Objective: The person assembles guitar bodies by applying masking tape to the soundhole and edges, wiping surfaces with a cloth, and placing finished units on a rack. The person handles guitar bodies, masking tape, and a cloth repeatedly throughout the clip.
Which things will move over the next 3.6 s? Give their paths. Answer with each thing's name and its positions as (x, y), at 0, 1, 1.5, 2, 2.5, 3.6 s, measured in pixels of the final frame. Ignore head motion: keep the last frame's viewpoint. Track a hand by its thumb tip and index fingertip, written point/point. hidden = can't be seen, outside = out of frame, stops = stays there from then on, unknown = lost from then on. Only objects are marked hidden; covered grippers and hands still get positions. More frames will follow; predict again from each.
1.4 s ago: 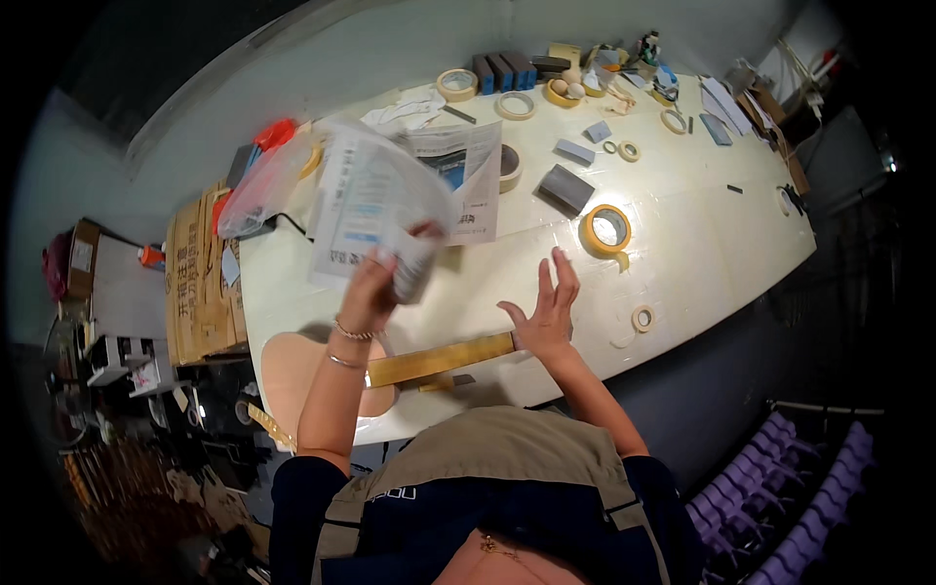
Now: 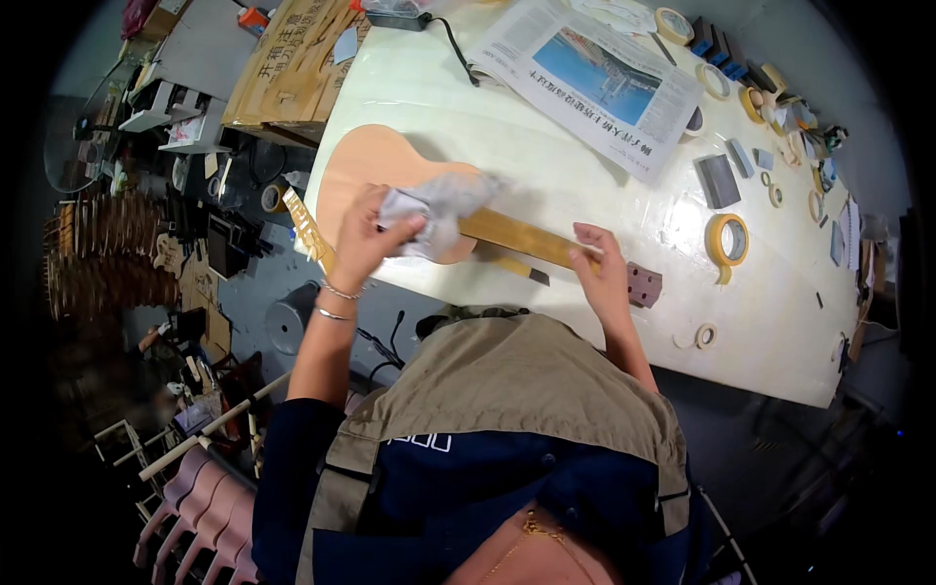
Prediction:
small wooden guitar with taped fretboard: (465, 224) (470, 222) (462, 220) (460, 217) (457, 217) (583, 219)
loose piece of newspaper: (436, 209) (458, 212) (436, 209) (429, 211) hidden hidden
left hand: (423, 223)/(413, 215) (450, 216)/(455, 205) (418, 214)/(426, 206) (414, 207)/(422, 203) (426, 216)/(422, 213) (473, 189)/(483, 194)
right hand: (574, 249)/(577, 228) (574, 229)/(577, 229) (575, 230)/(578, 230) (576, 228)/(578, 229) (575, 227)/(578, 227) (707, 368)/(705, 356)

